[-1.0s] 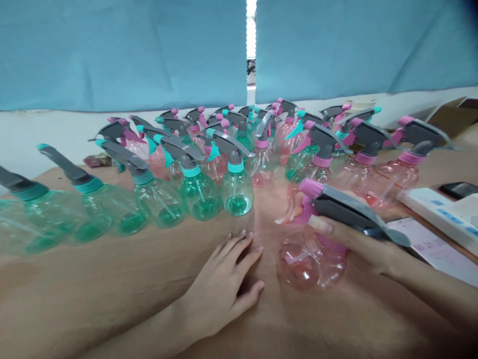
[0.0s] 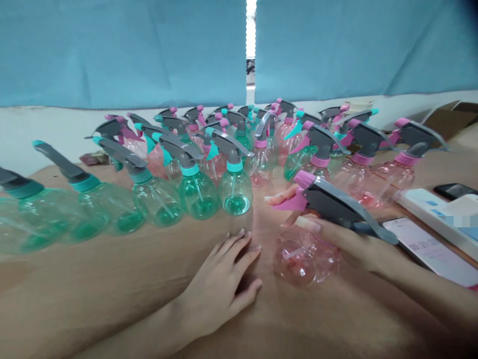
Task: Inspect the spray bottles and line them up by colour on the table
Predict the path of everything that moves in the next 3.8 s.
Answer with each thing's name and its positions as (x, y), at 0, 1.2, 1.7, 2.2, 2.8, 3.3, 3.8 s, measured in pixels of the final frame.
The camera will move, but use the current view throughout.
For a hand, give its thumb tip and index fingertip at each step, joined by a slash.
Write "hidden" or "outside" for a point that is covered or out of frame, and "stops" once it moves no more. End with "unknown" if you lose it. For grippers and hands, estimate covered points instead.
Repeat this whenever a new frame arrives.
right hand: (294, 220)/(291, 230) (295, 218)/(282, 210) unknown

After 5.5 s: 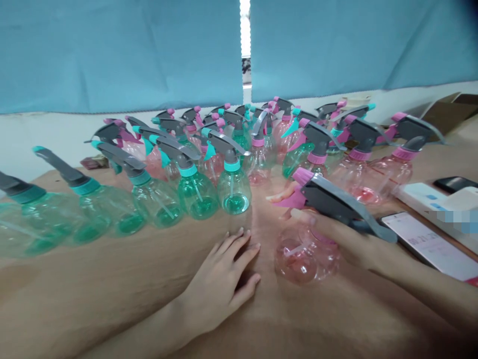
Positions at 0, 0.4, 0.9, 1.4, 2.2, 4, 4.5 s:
pink spray bottle with grey trigger head: (312, 236) (316, 238) (317, 242) (315, 243) (271, 179) (271, 172) (271, 172)
pink spray bottle with grey trigger head: (314, 164) (314, 164) (314, 164) (314, 164) (314, 164) (327, 269) (335, 277)
left hand: (255, 276)/(260, 248) (255, 275)/(260, 247) (256, 274)/(259, 247) (256, 274)/(259, 247) (256, 275)/(259, 248) (322, 321)/(301, 233) (334, 322)/(307, 235)
right hand: (294, 217)/(288, 218) (289, 217)/(273, 193) (286, 220)/(277, 194) (313, 266)/(312, 218) (266, 188)/(279, 175) unknown

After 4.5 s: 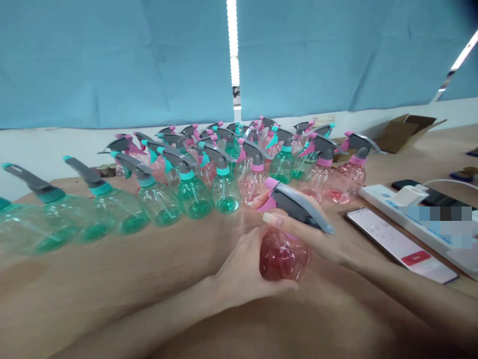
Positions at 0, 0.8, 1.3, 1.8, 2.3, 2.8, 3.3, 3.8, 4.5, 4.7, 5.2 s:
pink spray bottle with grey trigger head: (288, 239) (271, 217) stops
left hand: (300, 288)/(282, 225) (254, 268)/(251, 232) (253, 265)/(251, 232) (253, 263)/(252, 235) stops
right hand: (264, 220)/(262, 207) (263, 189)/(268, 206) (260, 197)/(258, 198) (261, 197)/(257, 196) (257, 202)/(256, 198) (264, 211)/(262, 208) (268, 212)/(266, 210) (274, 212)/(274, 211) (275, 211)/(293, 212) (273, 213)/(277, 213) (269, 208)/(262, 206)

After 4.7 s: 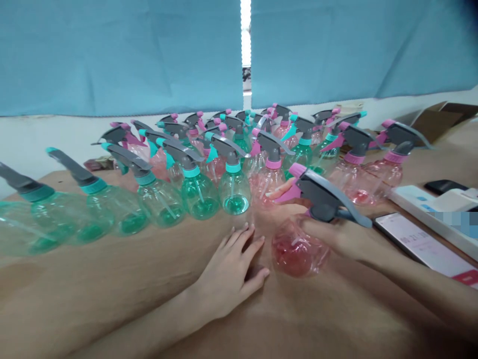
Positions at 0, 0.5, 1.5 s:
right hand: (296, 220)/(302, 221) (293, 216)/(284, 212) (291, 215)/(286, 213)

